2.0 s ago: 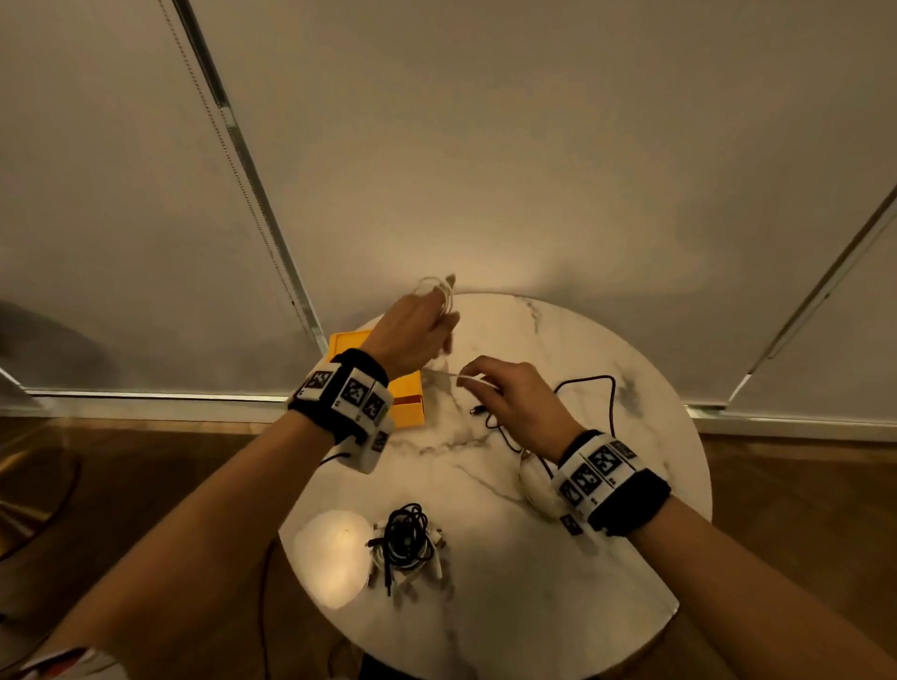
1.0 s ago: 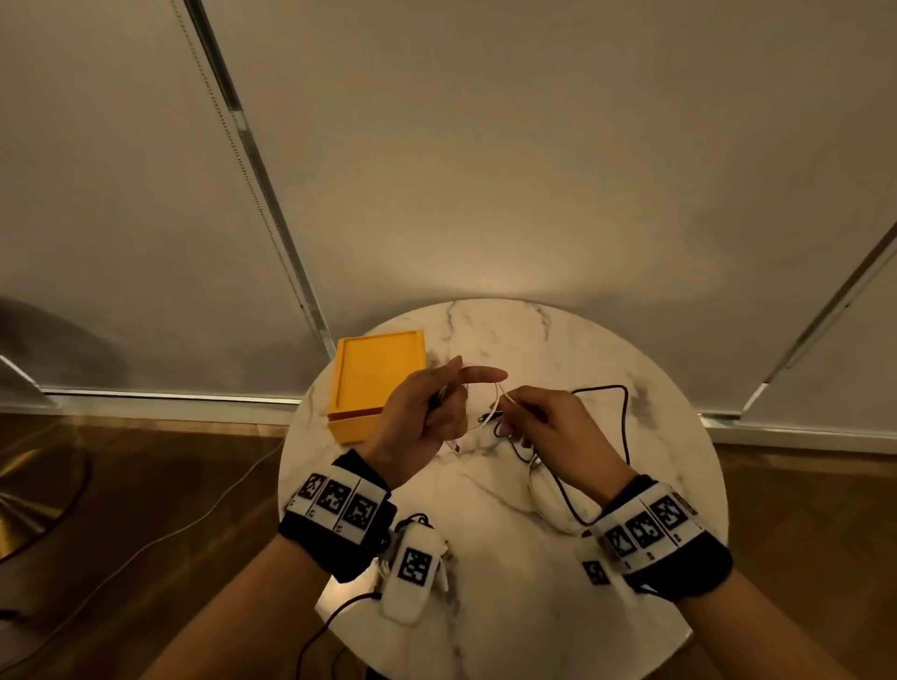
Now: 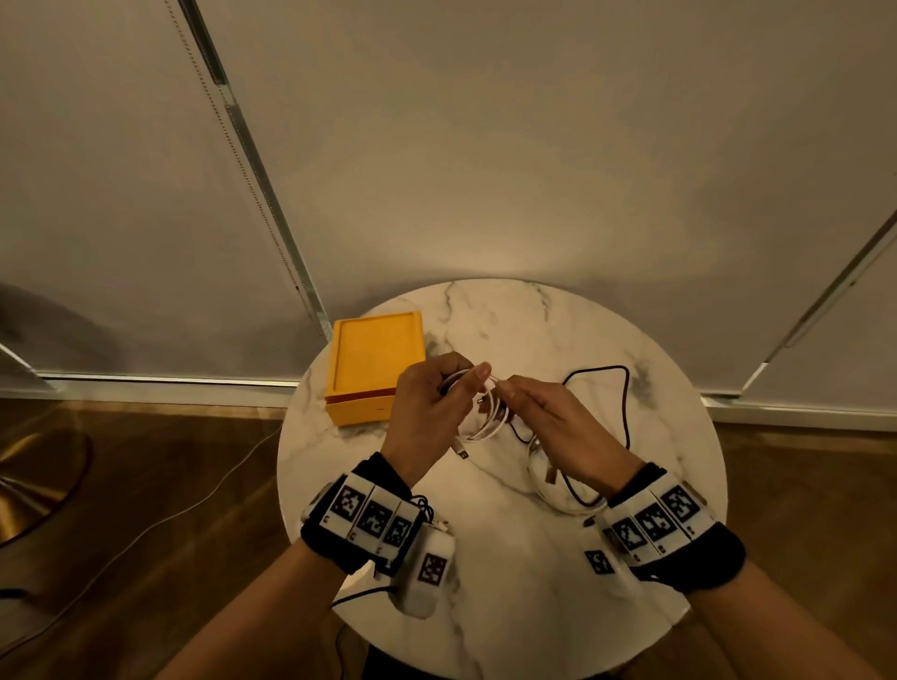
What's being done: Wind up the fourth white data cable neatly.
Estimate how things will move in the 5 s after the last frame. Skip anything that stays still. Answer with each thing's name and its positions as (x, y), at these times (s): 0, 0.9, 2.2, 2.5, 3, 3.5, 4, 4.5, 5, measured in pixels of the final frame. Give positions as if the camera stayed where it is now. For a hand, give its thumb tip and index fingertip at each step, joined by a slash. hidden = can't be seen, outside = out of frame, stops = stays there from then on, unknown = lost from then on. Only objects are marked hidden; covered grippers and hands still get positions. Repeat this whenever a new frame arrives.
white data cable: (482, 411) (484, 415) (498, 398) (488, 395) (461, 407) (431, 441) (413, 475) (408, 527) (411, 529)
left hand: (482, 363)/(475, 395) (482, 374)/(476, 406) (490, 362)/(494, 370) (472, 355)/(480, 363) (453, 362)/(468, 360) (414, 415)/(431, 404) (397, 466)/(405, 447) (393, 503)/(396, 503) (429, 528)/(416, 485)
right hand: (501, 384)/(499, 418) (508, 392)/(488, 390) (486, 387)/(477, 428) (492, 391)/(495, 379) (488, 381)/(469, 384) (455, 429)/(444, 426) (436, 464)/(426, 454) (426, 506)/(429, 510) (414, 510)/(418, 511)

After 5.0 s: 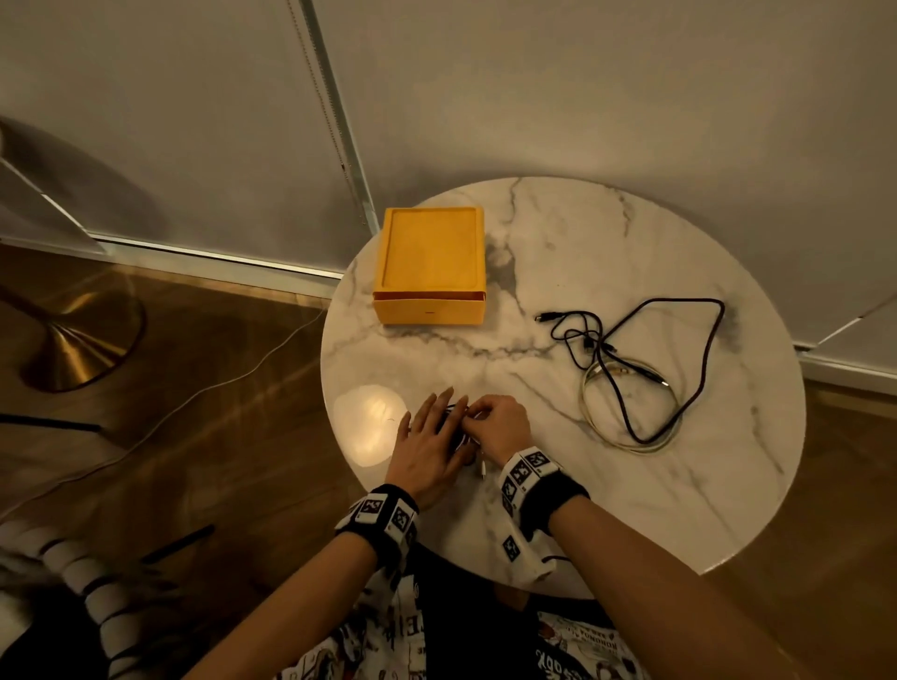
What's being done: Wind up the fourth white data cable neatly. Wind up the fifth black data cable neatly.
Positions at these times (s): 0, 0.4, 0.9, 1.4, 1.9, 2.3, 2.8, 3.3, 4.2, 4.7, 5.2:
white data cable: (460, 440) (465, 438) (516, 433) (531, 426) (505, 436) (519, 436) stops
thick black data cable: (652, 356) (652, 356) (652, 356) (652, 356) (652, 356) (652, 356) (663, 343) (758, 220) (731, 254) (681, 280) (837, 235)
left hand: (475, 440)/(464, 395) (476, 472)/(468, 408) (528, 469)/(516, 403) (536, 400)/(529, 414) (497, 411)/(491, 389) (519, 410)/(513, 388) (525, 396)/(523, 385) (616, 208)/(606, 147) (653, 95)/(663, 136) (693, 189)/(710, 202) (830, 181)/(841, 262)
right hand: (460, 420)/(464, 421) (484, 428)/(484, 438) (503, 422)/(501, 430) (530, 427)/(526, 423) (500, 430)/(516, 417) (528, 410)/(534, 399) (610, 380)/(610, 380) (796, 184)/(782, 180) (744, 254)/(731, 249) (684, 288)/(667, 273) (823, 124)/(821, 117)

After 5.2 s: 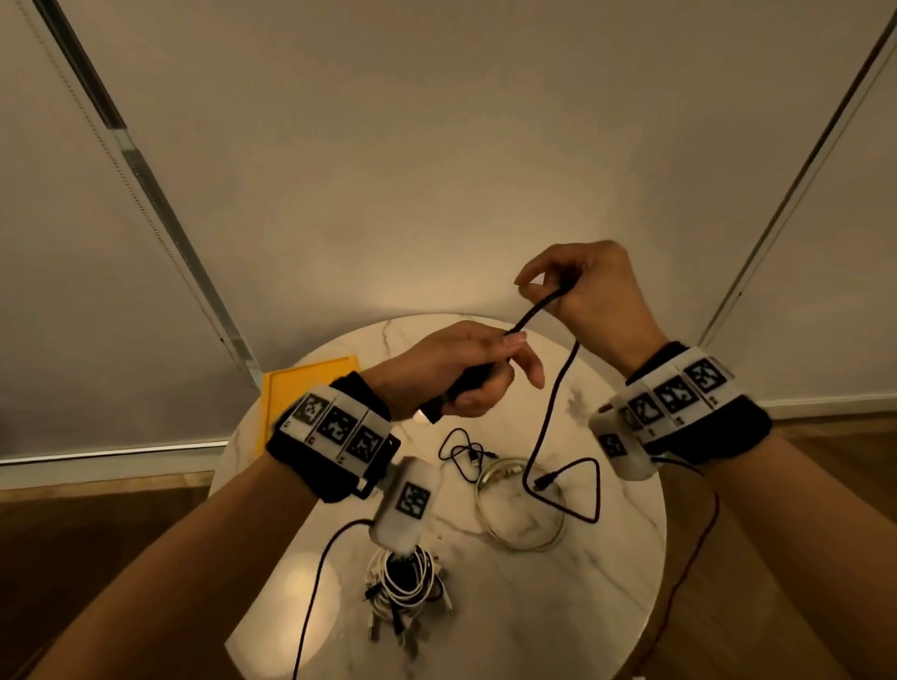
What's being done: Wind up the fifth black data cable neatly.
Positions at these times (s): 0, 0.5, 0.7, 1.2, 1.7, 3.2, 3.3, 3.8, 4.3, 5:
thick black data cable: (547, 358) (475, 325) (485, 306) (432, 290) (408, 303) (407, 355) (404, 377) (381, 467) (399, 502) (405, 518)
left hand: (520, 331)/(543, 379) (480, 258)/(497, 233) (518, 281)/(488, 216) (450, 250)/(459, 200) (426, 276)/(439, 297) (442, 353)/(460, 328) (442, 380)/(452, 357) (414, 509)/(360, 503) (416, 542)/(410, 561) (424, 538)/(408, 565)
right hand: (523, 288)/(520, 285) (477, 368)/(462, 368) (487, 360)/(477, 371) (456, 383)/(455, 399) (468, 372)/(470, 377) (405, 465)/(406, 490) (407, 471)/(408, 492) (414, 517)/(414, 510) (403, 526)/(411, 532) (466, 451)/(473, 482)

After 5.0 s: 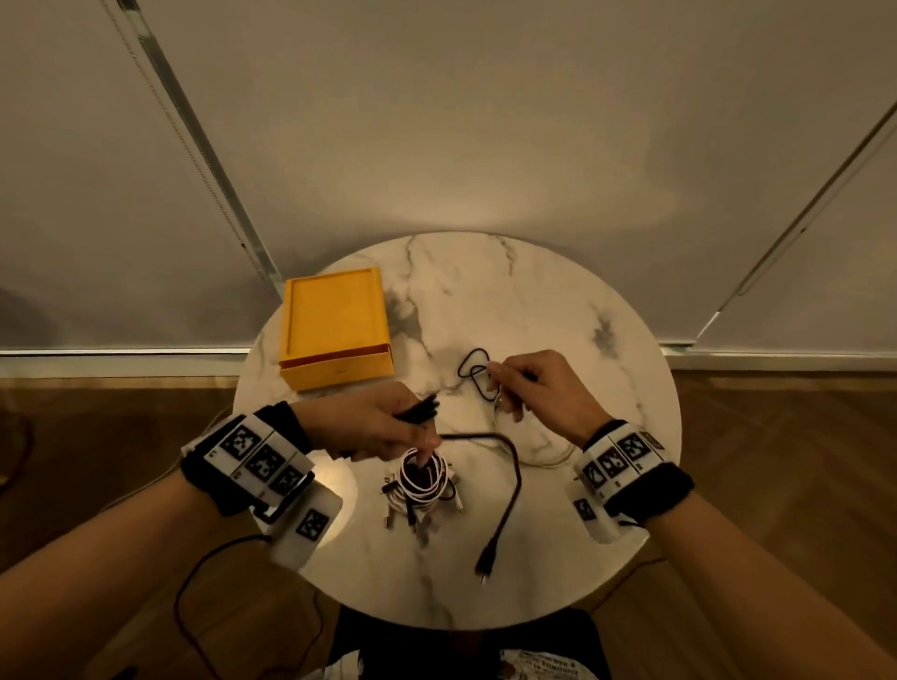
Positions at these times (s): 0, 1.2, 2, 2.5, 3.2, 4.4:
thick black data cable: (428, 416) (430, 291) (376, 355) (388, 362) (424, 384) (427, 374)
left hand: (444, 439)/(427, 462) (469, 315)/(481, 285) (380, 305)/(390, 329) (370, 320)/(369, 360) (447, 384)/(432, 434) (409, 361)/(416, 398)
right hand: (491, 363)/(495, 394) (426, 413)/(437, 432) (443, 419)/(434, 422) (452, 363)/(441, 383) (428, 392)/(438, 384) (417, 408)/(416, 386)

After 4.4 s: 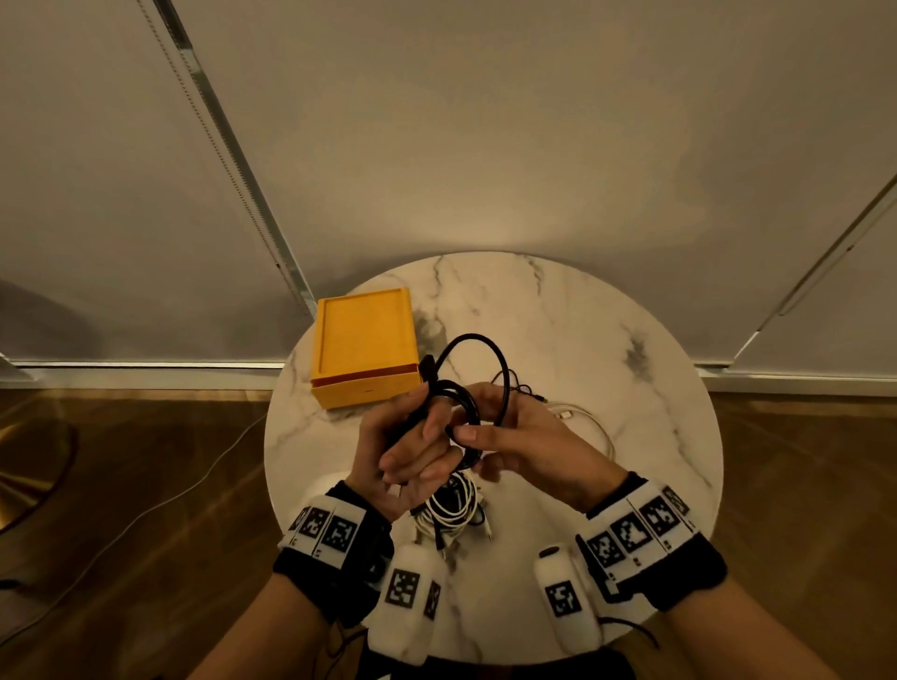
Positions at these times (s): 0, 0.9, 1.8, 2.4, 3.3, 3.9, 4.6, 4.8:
thick black data cable: (462, 400) (482, 397) (494, 379) (468, 412) (451, 370) (475, 374) stops
left hand: (445, 387)/(453, 425) (458, 385)/(470, 409) (427, 400)/(449, 448) (446, 368)/(447, 340) (422, 322)/(435, 347) (456, 366)/(458, 372) (446, 359)/(455, 369) (450, 361)/(458, 385)
right hand: (452, 433)/(450, 410) (477, 424)/(488, 413) (507, 379)/(507, 370) (483, 396)/(476, 392) (494, 417)/(496, 407) (506, 376)/(527, 366) (532, 318)/(509, 346) (524, 328)/(504, 325)

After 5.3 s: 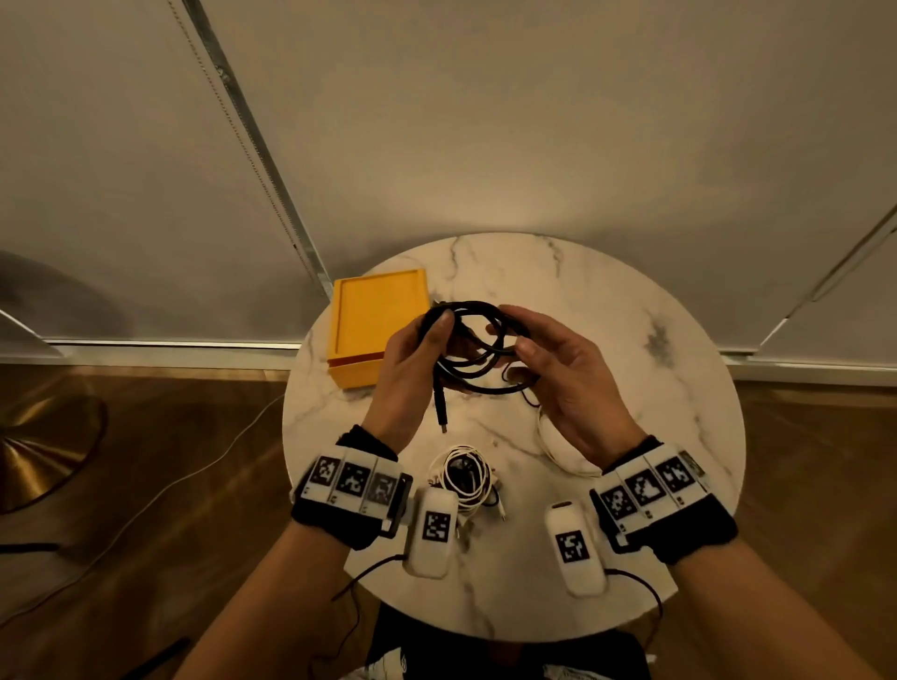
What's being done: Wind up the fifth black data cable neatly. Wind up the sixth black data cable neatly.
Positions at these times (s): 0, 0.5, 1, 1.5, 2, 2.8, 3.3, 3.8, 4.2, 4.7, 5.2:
thick black data cable: (475, 346) (492, 357) (479, 368) (470, 426) (467, 476) stops
thin short black cable: (531, 376) (531, 376) (531, 376) (531, 376) (531, 376) (531, 376) (531, 376) (531, 376) (531, 376) (513, 382) (485, 392)
left hand: (446, 316)/(469, 321) (467, 324)/(476, 345) (461, 310)/(443, 354) (464, 401)/(458, 404) (456, 460)/(440, 463) (476, 482)/(464, 437) (468, 477)/(460, 432) (471, 458)/(473, 430) (512, 392)/(517, 391) (496, 392)/(504, 389) (486, 362)/(494, 360)
right hand: (513, 339)/(503, 307) (510, 346)/(492, 337) (480, 360)/(480, 378) (478, 423)/(478, 432) (474, 470)/(487, 470) (480, 473)/(492, 437) (512, 460)/(513, 443) (565, 475)/(556, 491) (560, 454)/(563, 491) (566, 455)/(566, 488) (537, 410)/(534, 393)

